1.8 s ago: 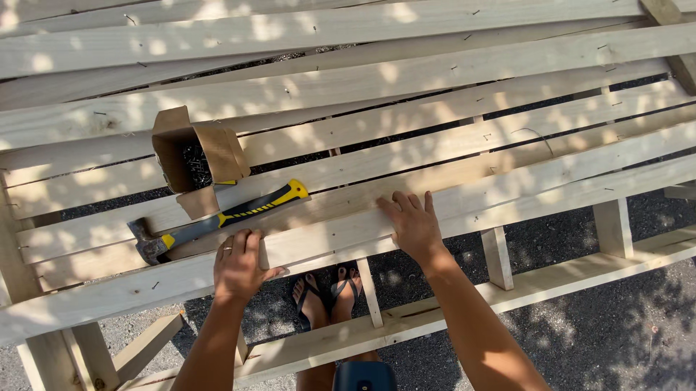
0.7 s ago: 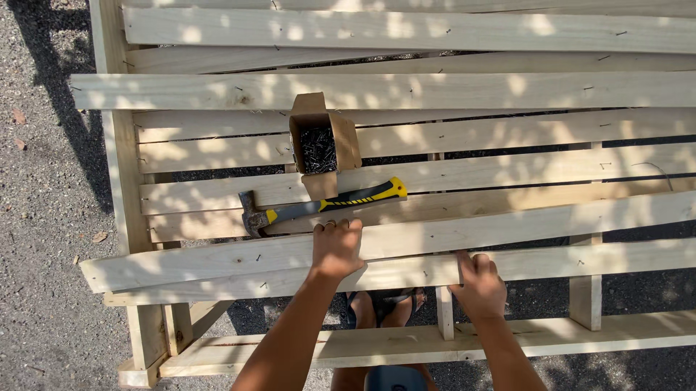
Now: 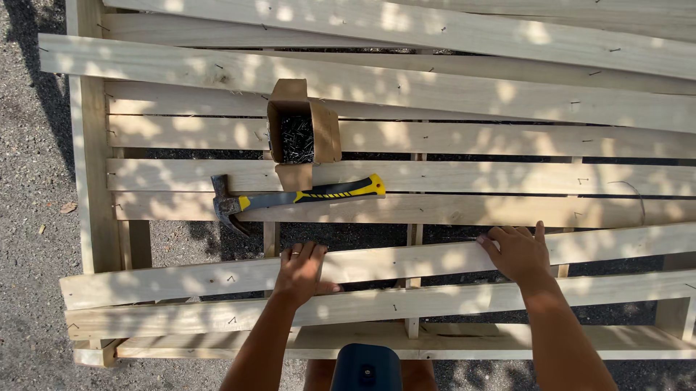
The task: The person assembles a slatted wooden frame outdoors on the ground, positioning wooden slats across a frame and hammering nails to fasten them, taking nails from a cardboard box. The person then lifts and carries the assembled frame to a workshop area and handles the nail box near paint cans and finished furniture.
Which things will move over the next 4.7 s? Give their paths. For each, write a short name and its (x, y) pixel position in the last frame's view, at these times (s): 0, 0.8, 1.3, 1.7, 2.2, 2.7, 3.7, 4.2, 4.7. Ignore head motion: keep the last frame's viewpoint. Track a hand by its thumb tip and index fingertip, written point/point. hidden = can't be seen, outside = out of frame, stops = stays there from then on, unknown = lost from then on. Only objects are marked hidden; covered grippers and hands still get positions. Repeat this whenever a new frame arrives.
yellow and black claw hammer: (297, 197) (297, 192) (322, 226) (449, 57) (469, 49) (469, 62) stops
long pale wooden slat: (397, 262) (386, 262) (382, 260) (402, 266) stops
long pale wooden slat: (408, 209) (408, 209) (408, 209) (386, 202) (392, 208) (402, 234) (419, 234) (391, 198) (391, 198)
long pale wooden slat: (408, 176) (408, 176) (408, 176) (408, 176) (408, 176) (408, 176) (440, 186) (447, 210) (439, 233)
left hand: (339, 294)/(322, 250) (354, 250)/(344, 242) (347, 237)/(333, 227) (328, 205)/(299, 216) (320, 203)/(327, 206) (316, 231)/(320, 236) (359, 203)/(343, 198) (326, 201)/(320, 220) (291, 229)/(284, 251)
right hand: (480, 236)/(490, 235) (357, 206)/(347, 173) (411, 241)/(404, 224) (492, 134)/(494, 122) (498, 122)/(514, 97) (422, 246)/(437, 210) (437, 209)/(462, 163) (463, 228)/(449, 193) (426, 248)/(410, 222)

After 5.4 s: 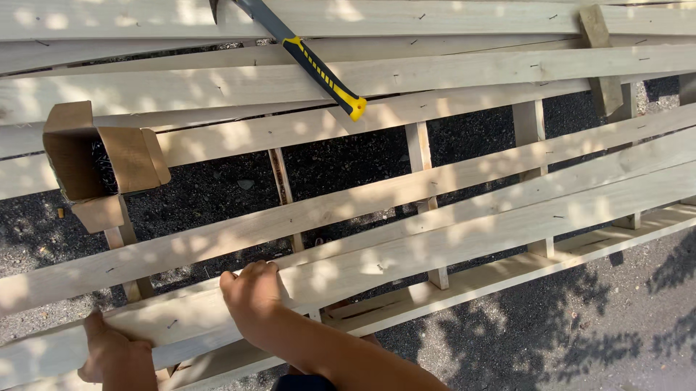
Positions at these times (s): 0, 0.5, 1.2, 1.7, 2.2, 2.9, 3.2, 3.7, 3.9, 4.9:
long pale wooden slat: (397, 231) (397, 231) (397, 231) (227, 165) (411, 176) stops
long pale wooden slat: (413, 251) (413, 251) (304, 277) (245, 186) (405, 196) stops
long pale wooden slat: (337, 277) (294, 324) (290, 317) (275, 311) (278, 294) (347, 290) (361, 290) (400, 289) (400, 281) (374, 289)
left hand: (89, 307)/(91, 342) (168, 346)/(159, 383) (222, 321)/(223, 346) (222, 304)/(219, 332) (260, 281)/(265, 307) (290, 297)/(280, 303) (279, 309)/(267, 302) (260, 326)/(236, 334) (265, 320)/(239, 325) (296, 321)/(270, 308)
right hand: (252, 306)/(244, 285) (309, 334)/(288, 306) (262, 309)/(214, 272) (243, 213)/(225, 177) (304, 293)/(317, 279) (289, 314)/(303, 297) (367, 271)/(378, 266) (387, 300)/(403, 284) (393, 292)/(406, 277) (404, 292)/(411, 273)

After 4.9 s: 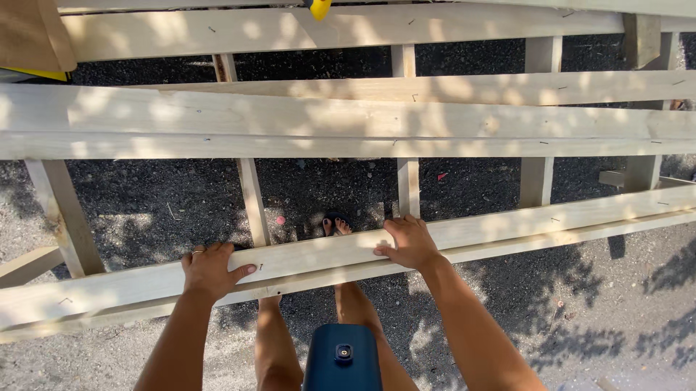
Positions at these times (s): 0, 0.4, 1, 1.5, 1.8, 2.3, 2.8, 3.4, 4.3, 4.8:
long pale wooden slat: (348, 250) (295, 248) (238, 246) (114, 263) (50, 273) (46, 266) (67, 264) (55, 268) (55, 254) (87, 282)
left hand: (255, 270)/(230, 253) (268, 256)/(243, 241) (282, 244)/(258, 211) (0, 327)/outside outside outside outside outside outside outside
right hand: (374, 254)/(387, 235) (363, 244)/(360, 212) (213, 222)/(207, 212) (3, 278)/outside outside outside outside outside outside outside

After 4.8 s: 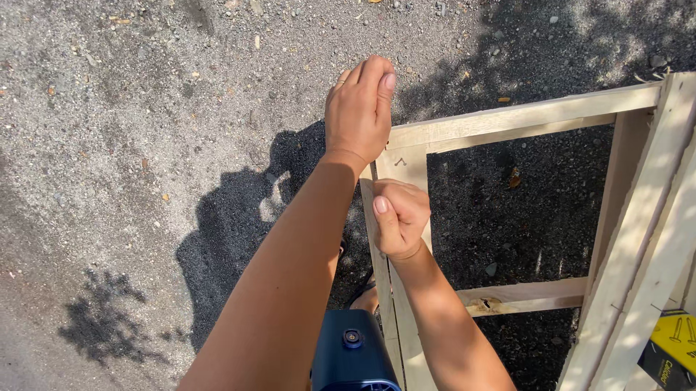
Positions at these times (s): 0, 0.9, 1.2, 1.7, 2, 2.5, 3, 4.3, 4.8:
yellow and black claw hammer: outside outside outside outside outside outside (463, 261) (548, 248) (510, 246)
long pale wooden slat: (411, 299) (411, 299) (411, 299) (411, 299) (411, 299) (411, 299) (411, 299) (412, 267) (410, 270)
left hand: (389, 74)/(386, 74) (377, 77)/(377, 79) (416, 153)/(417, 131) outside outside (611, 389)/(624, 380) (385, 180)/(349, 168) (389, 198)/(363, 176) (385, 195)/(361, 173)
right hand: (373, 205)/(386, 219) (411, 153)/(403, 183) (578, 327)/(552, 339) outside outside outside/(527, 386) (454, 257)/(441, 261) (558, 188)/(522, 197) (498, 225)/(493, 227)

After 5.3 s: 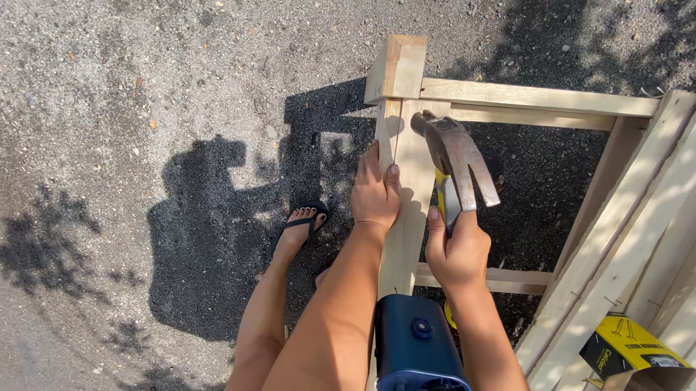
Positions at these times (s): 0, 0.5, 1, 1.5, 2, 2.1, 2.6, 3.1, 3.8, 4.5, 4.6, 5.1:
yellow and black claw hammer: (451, 206) (460, 231) (482, 344) (457, 345) (431, 380) outside outside outside outside outside outside outside
long pale wooden slat: (403, 239) (402, 244) (389, 274) (383, 275) (383, 283) (383, 290) (362, 349) outside outside outside outside outside
left hand: (392, 167)/(373, 140) (385, 164)/(373, 140) (363, 218)/(360, 193) (381, 223)/(357, 202) (385, 222)/(360, 202) (385, 218)/(356, 198) (369, 390)/(386, 380) (365, 368)/(370, 359) (361, 357)/(360, 352) outside outside outside
right hand: (431, 208)/(448, 202) (447, 240)/(451, 247) (490, 326)/(465, 328) (460, 317)/(443, 324) (433, 352)/(417, 342) (425, 376)/(413, 364) outside outside outside outside outside outside

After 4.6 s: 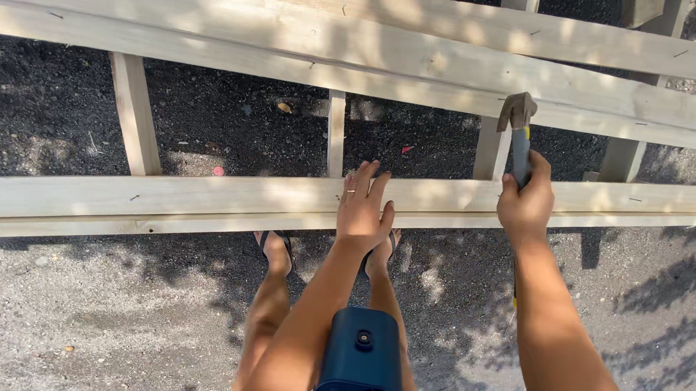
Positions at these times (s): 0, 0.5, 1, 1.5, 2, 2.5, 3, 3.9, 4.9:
yellow and black claw hammer: (521, 179) (575, 144) (565, 156) stops
long pale wooden slat: (353, 195) (427, 195) (461, 199) (472, 197) (478, 200) (475, 202) (459, 199) (405, 193) (357, 194)
left hand: (386, 204)/(385, 174) (450, 203)/(444, 176) (435, 201)/(426, 183) (429, 194)/(423, 180) (424, 203)/(417, 182) (422, 207)/(415, 185) (418, 207)/(412, 184) (418, 205)/(412, 181) (434, 200)/(433, 170)
right hand: (508, 174)/(533, 152) (549, 163)/(561, 142) (498, 204)/(499, 182) (494, 202)/(493, 180) (488, 204)/(489, 182) (478, 210)/(482, 187) (477, 209)/(481, 186) (474, 206)/(478, 182) (483, 206)/(488, 180)

